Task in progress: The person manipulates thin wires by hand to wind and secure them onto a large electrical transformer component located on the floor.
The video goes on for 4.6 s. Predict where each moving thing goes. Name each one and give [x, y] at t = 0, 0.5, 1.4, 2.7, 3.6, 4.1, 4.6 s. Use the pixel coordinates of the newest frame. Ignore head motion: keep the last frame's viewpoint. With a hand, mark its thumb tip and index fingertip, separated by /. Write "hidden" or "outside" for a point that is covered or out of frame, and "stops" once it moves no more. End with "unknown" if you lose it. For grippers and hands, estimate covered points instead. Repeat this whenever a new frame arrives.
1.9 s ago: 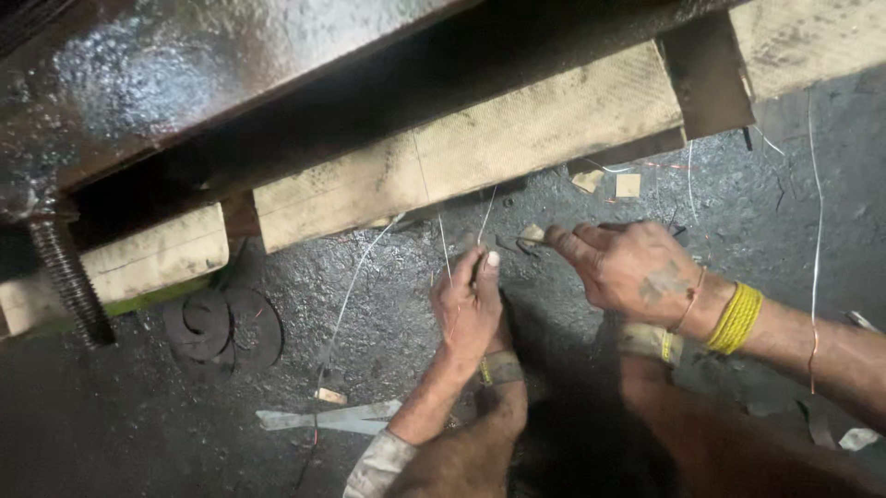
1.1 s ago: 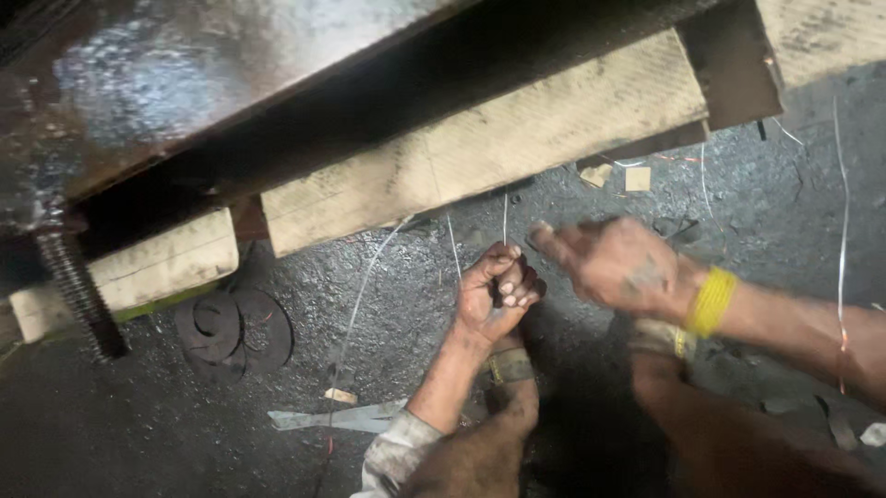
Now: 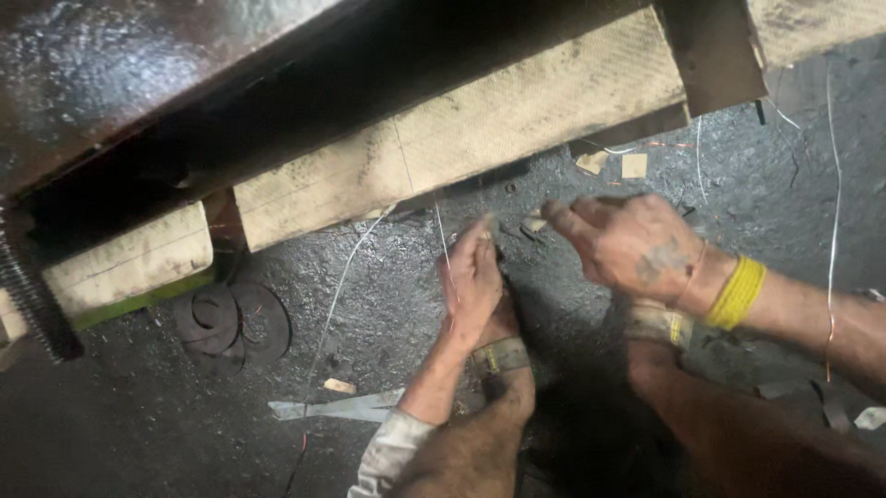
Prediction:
thin silvery wire: [486, 205] [500, 216] [500, 214] [554, 215] [557, 207] [537, 222] [518, 237]
small metal scraping knife: [537, 216] [539, 184] [547, 264] [570, 326] [581, 222] [583, 229] hidden
left hand: [485, 232]/[484, 214] [499, 258]/[508, 251] [498, 273]/[519, 269] [549, 219]/[554, 217] [556, 183]/[564, 194] [537, 203]/[541, 203] [509, 261]/[522, 258]
right hand: [590, 231]/[547, 197] [563, 211]/[538, 186] [584, 286]/[556, 257] [592, 341]/[567, 317] [560, 235]/[557, 229] [581, 238]/[578, 218] [571, 227]/[543, 202]

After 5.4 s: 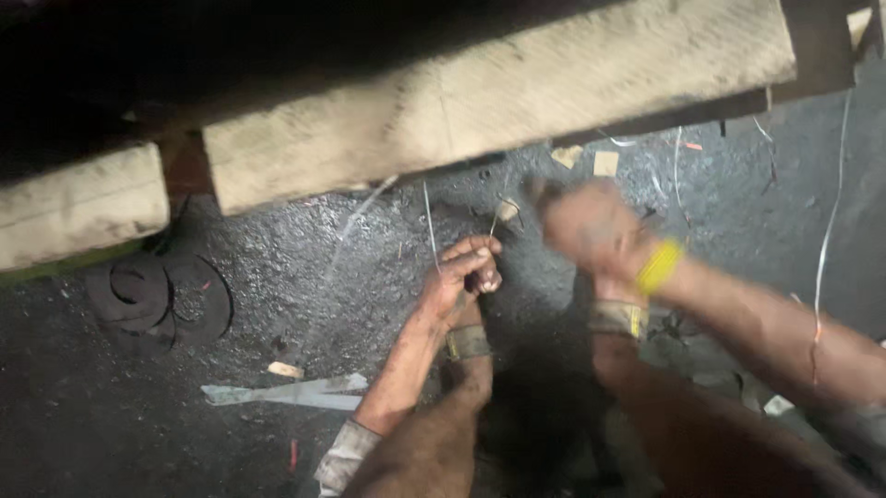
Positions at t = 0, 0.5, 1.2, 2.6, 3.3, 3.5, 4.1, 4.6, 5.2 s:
thin silvery wire: [496, 216] [492, 199] [486, 201] [501, 190] [493, 189] [494, 199] [461, 188] [495, 195] [495, 189]
small metal scraping knife: hidden [507, 219] [495, 220] [506, 226] [503, 233] [502, 235] [533, 200] [505, 231] [498, 224]
left hand: [485, 256]/[495, 252] [484, 255]/[491, 252] [482, 260]/[488, 258] [479, 241]/[493, 238] [475, 248]/[487, 240] [477, 250]/[487, 244] [448, 234]/[442, 222] [479, 242]/[486, 239] [473, 239]/[485, 234]
right hand: [552, 221]/[546, 211] [539, 236]/[521, 194] [529, 244]/[508, 224] [538, 260]/[531, 255] [542, 193]/[532, 170] [533, 234]/[522, 207] [549, 225]/[540, 197] [548, 235]/[524, 196] [534, 246]/[533, 234]

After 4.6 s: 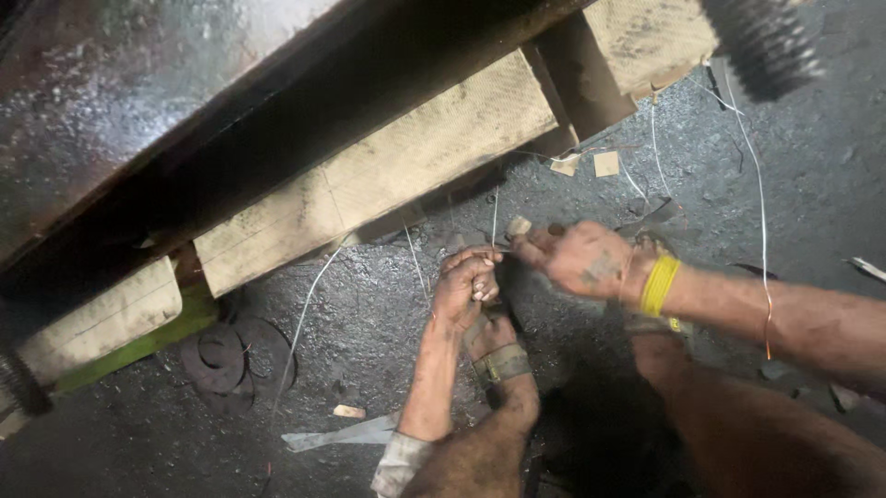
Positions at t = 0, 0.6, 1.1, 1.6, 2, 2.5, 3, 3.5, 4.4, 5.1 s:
thin silvery wire: [496, 217] [495, 211] [485, 220] [488, 220] [476, 218] [488, 210] [485, 217] [489, 221] [463, 217] [489, 220]
small metal scraping knife: [507, 249] [502, 243] [521, 169] [488, 257] [502, 250] [505, 227] [500, 236] [496, 245] [522, 229] [495, 237]
left hand: [489, 263]/[496, 259] [484, 262]/[495, 255] [478, 274]/[485, 266] [480, 275]/[490, 269] [479, 271]/[484, 269] [492, 258]/[500, 253] [483, 272]/[493, 266] [479, 273]/[486, 268] [462, 274]/[458, 263] [488, 272]/[495, 265]
right hand: [549, 245]/[517, 214] [540, 257]/[538, 246] [545, 220]/[532, 197] [535, 258]/[503, 238] [543, 261]/[514, 237] [547, 227]/[520, 200] [543, 212]/[540, 202] [541, 256]/[513, 229] [545, 246]/[529, 226] [543, 229]/[519, 195]

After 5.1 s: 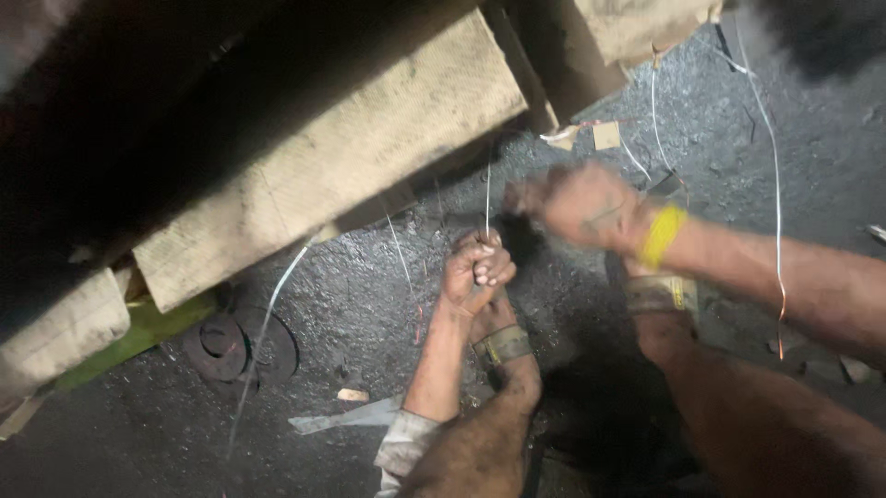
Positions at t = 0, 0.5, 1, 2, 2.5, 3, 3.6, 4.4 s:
thin silvery wire: [489, 196] [488, 195] [487, 201] [456, 193] [485, 178] [479, 178] [510, 187] [500, 192]
small metal scraping knife: [496, 214] [503, 216] [509, 218] [514, 211] [519, 172] [519, 178] [523, 161] [508, 217]
left hand: [489, 251]/[497, 244] [486, 252]/[494, 247] [484, 259]/[492, 253] [451, 238]/[446, 220] [486, 243]/[474, 221] [483, 221]/[473, 208] [506, 230]/[516, 226] [496, 253]/[506, 248]
right hand: [546, 204]/[520, 169] [546, 206]/[534, 177] [551, 220]/[537, 194] [542, 229]/[522, 200] [544, 192]/[532, 169] [543, 197]/[532, 170] [552, 184]/[533, 151] [543, 206]/[548, 198]

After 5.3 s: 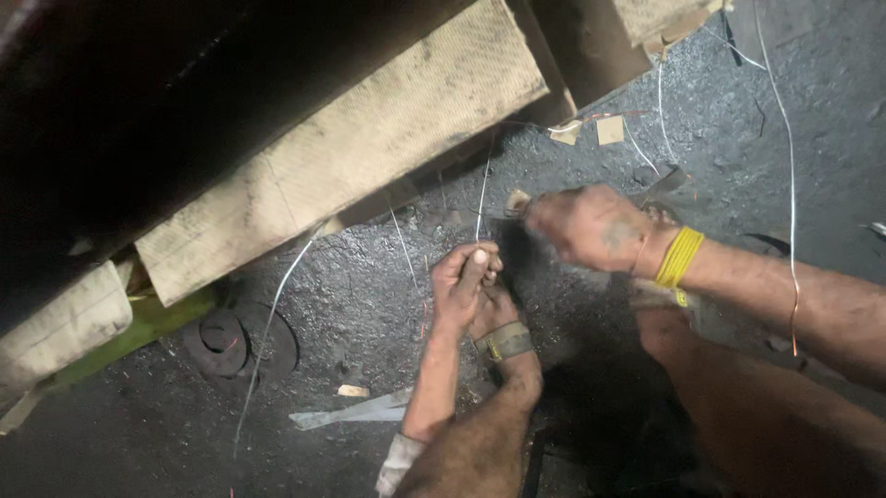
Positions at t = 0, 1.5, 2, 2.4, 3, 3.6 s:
thin silvery wire: [482, 198] [501, 188] [488, 193] [473, 192] [494, 190] [500, 192]
small metal scraping knife: [518, 217] [512, 222] [517, 211] [522, 203] [515, 199] [507, 239]
left hand: [483, 253]/[490, 247] [490, 250]/[500, 242] [489, 255]/[494, 250] [461, 249]/[457, 236] [495, 248]/[502, 242] [491, 253]/[501, 243]
right hand: [554, 241]/[525, 206] [544, 228]/[537, 201] [534, 195]/[535, 155] [558, 225]/[536, 203] [555, 200]/[535, 164] [535, 224]/[529, 211]

